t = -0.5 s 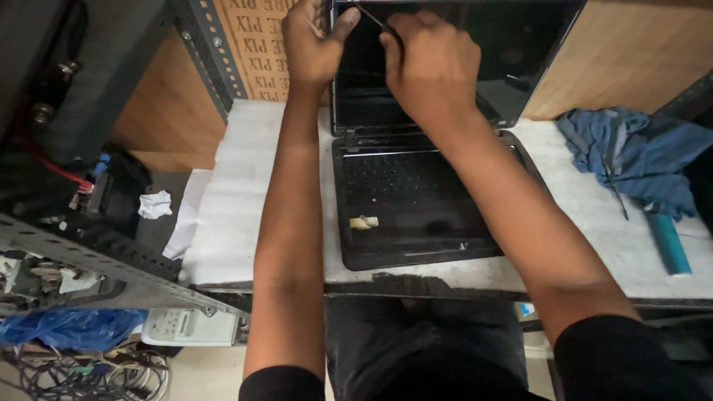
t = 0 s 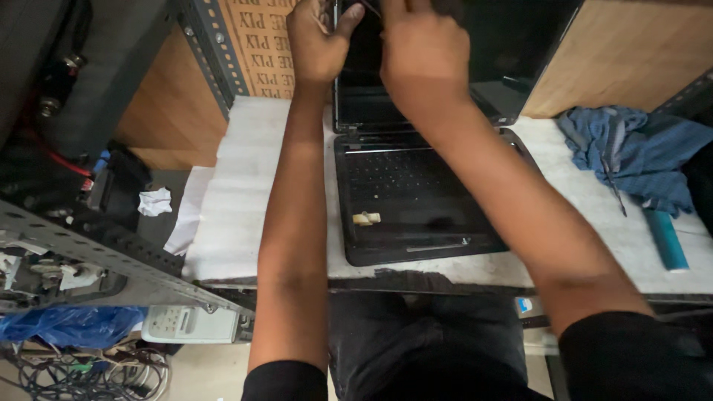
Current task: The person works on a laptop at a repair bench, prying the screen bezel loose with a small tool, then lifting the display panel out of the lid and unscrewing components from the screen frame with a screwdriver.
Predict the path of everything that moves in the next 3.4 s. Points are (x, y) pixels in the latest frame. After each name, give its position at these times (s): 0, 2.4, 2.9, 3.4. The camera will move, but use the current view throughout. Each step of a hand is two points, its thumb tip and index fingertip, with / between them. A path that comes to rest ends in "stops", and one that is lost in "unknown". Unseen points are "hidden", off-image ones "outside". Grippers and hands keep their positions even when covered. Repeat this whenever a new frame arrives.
left hand: (362, 4)/outside (336, 4)/(319, 12) unknown

